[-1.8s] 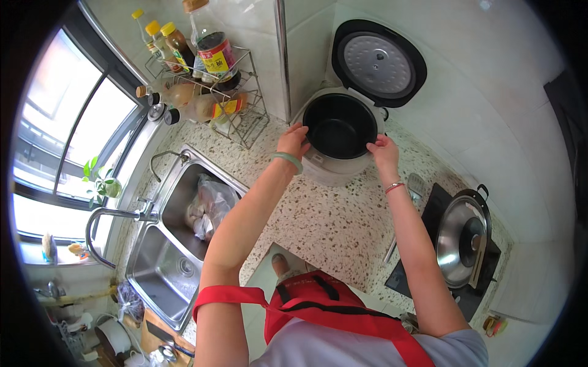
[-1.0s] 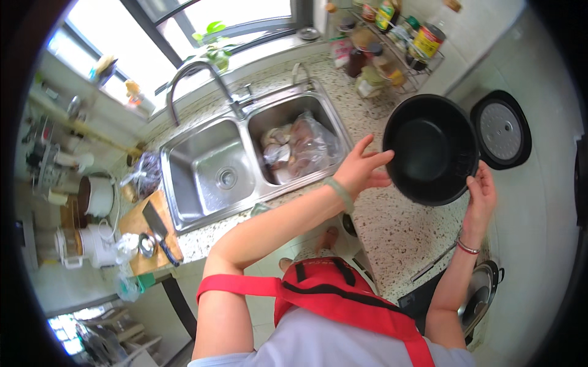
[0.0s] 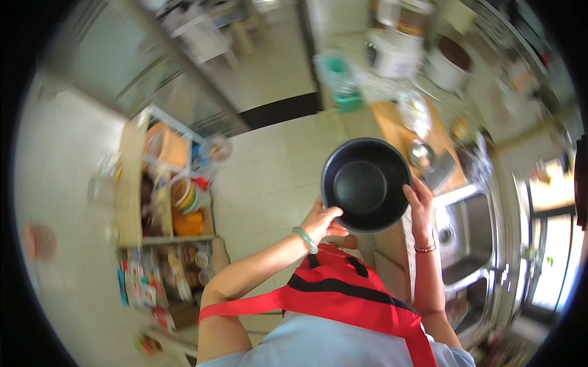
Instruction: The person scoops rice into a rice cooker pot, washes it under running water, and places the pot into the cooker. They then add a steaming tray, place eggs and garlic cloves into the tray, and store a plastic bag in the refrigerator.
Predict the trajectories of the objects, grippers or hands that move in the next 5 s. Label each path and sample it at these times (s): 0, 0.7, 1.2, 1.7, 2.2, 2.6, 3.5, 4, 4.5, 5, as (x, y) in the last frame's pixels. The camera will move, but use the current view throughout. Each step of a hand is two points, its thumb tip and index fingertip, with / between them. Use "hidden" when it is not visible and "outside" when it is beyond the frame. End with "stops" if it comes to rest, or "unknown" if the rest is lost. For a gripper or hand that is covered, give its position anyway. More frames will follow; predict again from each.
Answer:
black rice cooker inner pot: (366, 184) (226, 173) (191, 161) (181, 146) (178, 152) (183, 156) (191, 145) (187, 145) (183, 148) (181, 149)
left hand: (341, 208)/(335, 201) (226, 202)/(224, 199) (197, 182)/(196, 184) (189, 155)/(190, 162) (185, 157)/(187, 165) (192, 156)/(195, 166) (198, 143)/(199, 156) (193, 144)/(195, 156) (189, 147)/(190, 158) (185, 148)/(188, 157)
right hand: (405, 186)/(406, 173) (239, 146)/(240, 140) (196, 137)/(194, 135) (177, 126)/(178, 128) (168, 137)/(171, 140) (170, 147)/(174, 150) (161, 145)/(165, 147) (176, 153)/(173, 153) (165, 153)/(169, 158) (160, 148)/(163, 153)

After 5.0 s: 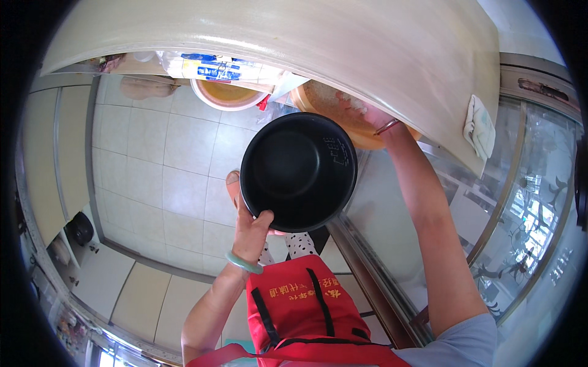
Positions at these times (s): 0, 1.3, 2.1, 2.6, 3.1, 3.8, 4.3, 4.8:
black rice cooker inner pot: (299, 172) (297, 172) (299, 172) (298, 172) (298, 172) (298, 184) (234, 233) (96, 313)
portion of white rice: (350, 106) (286, 160) (289, 160) (287, 160) (286, 162) (280, 175) (213, 214) (95, 315)
left hand: (271, 214)/(259, 185) (270, 211)/(252, 178) (268, 213)/(255, 182) (267, 213)/(251, 179) (270, 213)/(253, 181) (268, 227)/(249, 188) (219, 285)/(194, 245) (119, 338)/(105, 314)
right hand: (375, 75)/(356, 76) (303, 150)/(296, 149) (342, 68)/(345, 64) (367, 72)/(354, 71) (317, 120)/(317, 144) (294, 151)/(286, 152) (245, 230)/(227, 205) (78, 306)/(80, 298)

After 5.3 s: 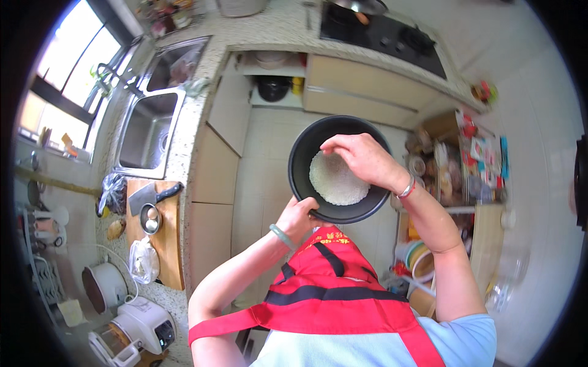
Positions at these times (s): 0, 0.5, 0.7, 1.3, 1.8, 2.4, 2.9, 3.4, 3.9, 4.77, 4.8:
black rice cooker inner pot: (340, 169) (232, 82) (192, 70) (154, 90) (156, 89) (158, 95) (175, 140) (240, 238) (288, 299) (306, 338) (298, 336)
portion of white rice: (337, 179) (219, 88) (182, 80) (149, 99) (157, 108) (165, 99) (189, 132) (257, 241) (300, 290) (322, 337) (314, 336)
left hand: (314, 205)/(318, 199) (215, 114)/(195, 99) (183, 99)/(168, 91) (150, 116)/(134, 116) (157, 101)/(150, 111) (165, 103)/(162, 113) (200, 142)/(202, 137) (277, 228)/(278, 255) (313, 280)/(319, 288) (338, 328)/(333, 337) (332, 328)/(327, 337)
right hand: (337, 150)/(326, 146) (223, 72)/(219, 70) (188, 61)/(181, 61) (151, 82)/(148, 83) (166, 106)/(160, 106) (149, 105)/(160, 105) (177, 146)/(179, 148) (239, 248)/(246, 250) (288, 312)/(298, 310) (303, 344)/(304, 349) (295, 342)/(296, 347)

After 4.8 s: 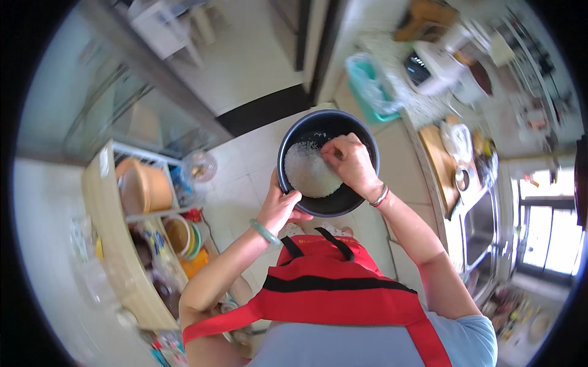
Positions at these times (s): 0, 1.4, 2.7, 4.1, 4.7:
black rice cooker inner pot: (328, 163) (483, 251) (495, 240) (491, 243) (489, 242)
portion of white rice: (311, 171) (477, 255) (493, 237) (487, 237) (487, 238)
left hand: (298, 192)/(288, 167) (475, 250)/(472, 254) (493, 235)/(490, 227) (489, 237)/(487, 228) (488, 236)/(485, 225)
right hand: (329, 154)/(326, 150) (503, 256)/(496, 263) (505, 252)/(500, 252) (487, 234)/(490, 229) (475, 245)/(475, 239)

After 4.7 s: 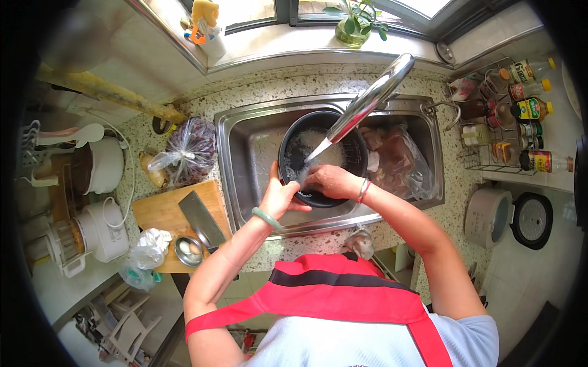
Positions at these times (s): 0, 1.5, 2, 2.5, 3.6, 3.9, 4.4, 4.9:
black rice cooker inner pot: (322, 159) (325, 154) (319, 166) (316, 174) (284, 194) (283, 197) stops
portion of white rice: (318, 152) (319, 158) hidden hidden (289, 198) (285, 201) (283, 205) (282, 205)
left hand: (296, 184)/(284, 161) (300, 182)/(292, 160) (293, 191)/(293, 176) (288, 199)/(286, 182) (256, 199)/(254, 176) (254, 193)/(255, 176) (256, 191)/(255, 181) (255, 188)/(255, 176)
right hand: (316, 188)/(305, 186) (396, 101)/(402, 97) (381, 123)/(375, 120) (357, 152)/(360, 155) (320, 180)/(317, 170) (316, 182)/(313, 175) (314, 186)/(310, 180) (313, 188)/(308, 183)

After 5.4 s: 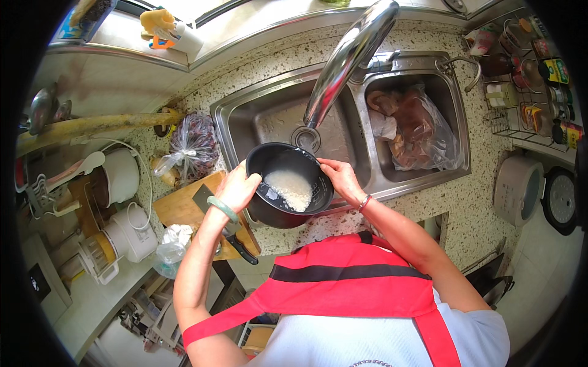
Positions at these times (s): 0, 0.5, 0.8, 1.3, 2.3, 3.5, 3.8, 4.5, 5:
black rice cooker inner pot: (289, 184) (289, 185) (289, 185) (288, 185) (284, 187) (337, 179) (331, 169) (321, 148) (324, 148)
portion of white rice: (289, 189) (288, 189) (287, 188) (286, 187) (283, 187) (343, 167) (336, 159) (320, 141) (314, 147)
left hand: (255, 174)/(255, 162) (256, 171)/(254, 165) (254, 167)/(254, 165) (257, 163)/(253, 161) (255, 158)/(252, 158) (297, 191)/(298, 148) (294, 184)/(290, 141) (288, 174)/(275, 133) (291, 171)/(277, 130)

